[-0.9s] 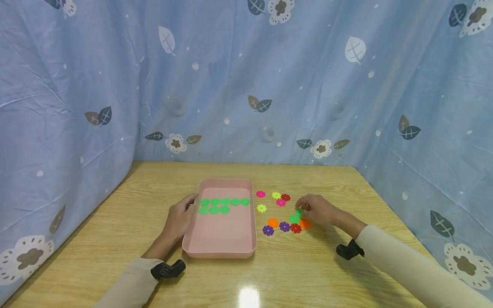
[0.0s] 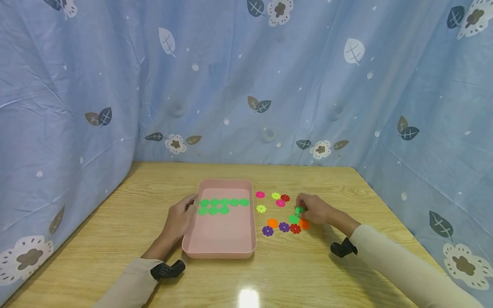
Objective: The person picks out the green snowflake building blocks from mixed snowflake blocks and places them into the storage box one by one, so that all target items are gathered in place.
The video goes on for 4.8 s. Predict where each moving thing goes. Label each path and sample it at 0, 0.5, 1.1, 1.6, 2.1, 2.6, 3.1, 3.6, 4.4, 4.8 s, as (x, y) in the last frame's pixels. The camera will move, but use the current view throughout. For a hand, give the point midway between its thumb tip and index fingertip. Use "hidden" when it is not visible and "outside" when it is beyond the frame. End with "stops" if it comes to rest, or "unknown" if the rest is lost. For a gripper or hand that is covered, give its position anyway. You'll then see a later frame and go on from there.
green snowflake block: (299, 210) (295, 209) (284, 202) (271, 199) (261, 198) (254, 197) (249, 198) (246, 200) (240, 207) (239, 208)
right hand: (300, 213) (298, 208) (285, 201) (273, 199) (264, 197) (256, 196) (252, 197) (250, 199) (242, 204) (240, 206)

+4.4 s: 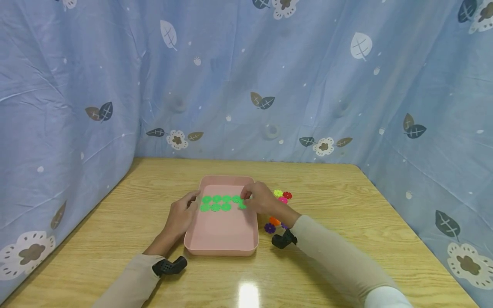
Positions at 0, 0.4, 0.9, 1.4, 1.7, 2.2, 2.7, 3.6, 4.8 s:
right hand: (244, 202) (242, 204) (241, 203) (243, 204) (243, 204) (244, 204) (240, 205) (243, 198) (274, 196)

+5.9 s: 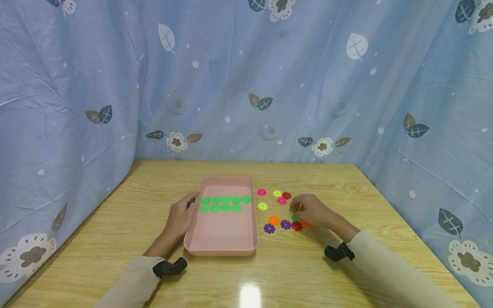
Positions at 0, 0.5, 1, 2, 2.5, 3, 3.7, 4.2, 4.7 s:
green snowflake block: (295, 218) (295, 217) (295, 216) (290, 206) (279, 201) (263, 200) (251, 199) (249, 201) (247, 206)
right hand: (293, 215) (295, 218) (296, 218) (291, 206) (278, 202) (264, 199) (254, 198) (251, 198) (248, 203)

